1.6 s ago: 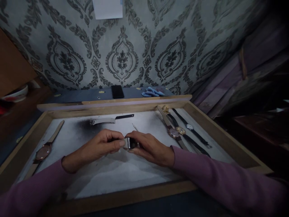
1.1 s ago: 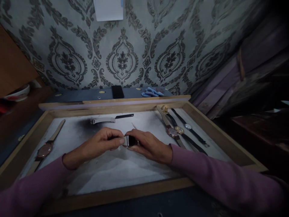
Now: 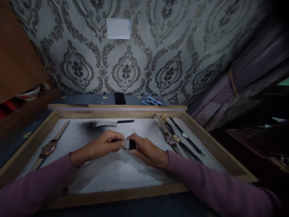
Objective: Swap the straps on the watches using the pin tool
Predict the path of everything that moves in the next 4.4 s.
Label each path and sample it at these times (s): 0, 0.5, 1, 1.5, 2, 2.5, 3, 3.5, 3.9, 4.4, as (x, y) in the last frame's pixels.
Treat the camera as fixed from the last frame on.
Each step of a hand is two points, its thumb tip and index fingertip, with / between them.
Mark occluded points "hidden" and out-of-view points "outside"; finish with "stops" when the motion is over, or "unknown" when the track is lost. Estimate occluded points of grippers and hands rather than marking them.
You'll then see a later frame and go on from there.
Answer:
black-screen smartwatch body: (132, 145) (135, 148) (137, 151) (138, 149) (137, 150) (138, 150) (140, 150) (139, 151) (139, 152) (137, 153)
gray strap with holes: (126, 145) (131, 148) (132, 150) (133, 148) (132, 149) (133, 150) (136, 150) (135, 151) (135, 152) (133, 151)
left hand: (130, 144)/(123, 152) (135, 147)/(126, 153) (136, 148)/(127, 157) (135, 148)/(131, 156) (136, 147)/(128, 155) (136, 149)/(127, 158) (137, 149)/(129, 159) (137, 150)/(132, 159) (137, 150)/(132, 159) (138, 151)/(129, 159)
right hand: (129, 151)/(126, 145) (136, 154)/(132, 150) (130, 154)/(135, 151) (131, 153)/(137, 152) (131, 152)/(135, 152) (132, 153)/(136, 154) (133, 152)/(139, 153) (133, 153)/(138, 152) (132, 155)/(138, 154) (132, 154)/(134, 153)

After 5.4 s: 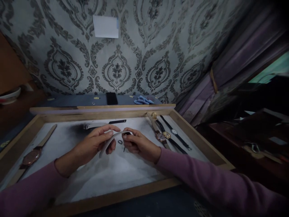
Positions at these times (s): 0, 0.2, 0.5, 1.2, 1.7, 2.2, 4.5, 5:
black-screen smartwatch body: (127, 134) (131, 136) (130, 138) (123, 131) (127, 127) (132, 125) hidden (128, 143)
gray strap with holes: (110, 139) (113, 132) (117, 124) (104, 129) (120, 132) (119, 143) hidden hidden
gray strap with buckle: (96, 125) (96, 125) (96, 125) (96, 125) (96, 125) (106, 125) (120, 144) (121, 145)
left hand: (117, 131)/(119, 132) (112, 126)/(116, 127) (117, 137)/(118, 127) (112, 129)/(112, 130) (119, 136)/(120, 145) (105, 128)/(106, 126) (122, 144)/(119, 152) (122, 145)/(120, 153)
right hand: (121, 137)/(126, 137) (125, 130)/(122, 131) (124, 130)/(120, 136) (120, 138)/(117, 129) (123, 128)/(121, 131) (132, 118)/(128, 133) unknown

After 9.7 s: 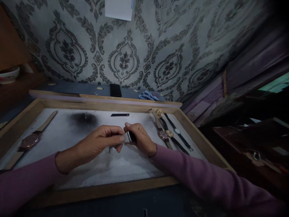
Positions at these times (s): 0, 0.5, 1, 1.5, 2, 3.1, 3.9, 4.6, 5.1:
black-screen smartwatch body: (131, 136) (131, 137) (131, 135) (132, 137) (132, 137) (139, 133) (133, 132) stops
gray strap with buckle: (126, 138) (125, 138) (125, 137) (125, 137) (125, 138) (133, 132) (127, 134) stops
left hand: (125, 138)/(122, 146) (126, 138)/(123, 146) (125, 137)/(122, 145) (125, 138)/(121, 146) (125, 138)/(121, 146) (136, 132)/(129, 138) (127, 133)/(125, 141) stops
right hand: (123, 122)/(129, 140) (123, 122)/(131, 140) (125, 121)/(132, 139) (126, 122)/(133, 141) (126, 121)/(132, 141) (139, 115)/(139, 136) (129, 116)/(130, 135) (129, 117)/(132, 137) (128, 118)/(133, 137)

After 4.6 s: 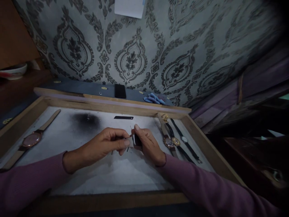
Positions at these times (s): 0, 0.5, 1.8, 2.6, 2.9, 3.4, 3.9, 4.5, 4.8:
black-screen smartwatch body: (137, 140) (138, 141) (137, 145) (136, 148) (140, 147) (137, 134) (137, 121) (130, 133) (126, 137)
gray strap with holes: hidden hidden hidden hidden hidden hidden (137, 152) (136, 146) (127, 154)
gray strap with buckle: (131, 142) (131, 142) (131, 146) (129, 148) (134, 147) (126, 134) (120, 130) (123, 124) (116, 120)
left hand: (132, 142)/(127, 150) (131, 142)/(126, 150) (134, 145)/(122, 156) (132, 149)/(122, 158) (134, 146)/(125, 156) (128, 133)/(121, 141) (121, 119)/(123, 124) (126, 129)/(126, 121) (122, 122)/(120, 128)
right hand: (134, 124)/(135, 144) (133, 125)/(137, 145) (134, 129)/(139, 148) (132, 130)/(139, 148) (135, 128)/(138, 148) (139, 120)/(137, 138) (139, 120)/(133, 126) (129, 123)/(125, 140) (122, 138)/(121, 143)

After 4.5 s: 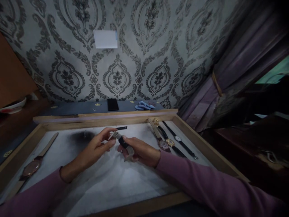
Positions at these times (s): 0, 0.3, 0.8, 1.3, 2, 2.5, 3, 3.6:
black-screen smartwatch body: (123, 142) (119, 147) (112, 167) (112, 165) (117, 162) (112, 167) (111, 162) (116, 164)
gray strap with holes: (130, 154) (122, 163) hidden hidden (111, 160) (110, 161) (109, 157) (115, 157)
gray strap with buckle: (114, 136) (108, 133) (117, 143) (120, 145) (125, 142) (122, 144) (123, 141) (124, 140)
left hand: (117, 140)/(117, 132) (113, 134)/(113, 139) (121, 146)/(115, 151) (117, 139)/(116, 146) (119, 154)/(112, 162) (120, 151)/(112, 157) (117, 149)/(111, 155) (120, 154)/(113, 163)
right hand: (120, 134)/(120, 150) (115, 149)/(117, 154) (114, 157)/(119, 153) (117, 144)/(119, 147) (123, 137)/(124, 147) (120, 141)/(121, 155) (120, 141)/(121, 152) (117, 146)/(119, 154)

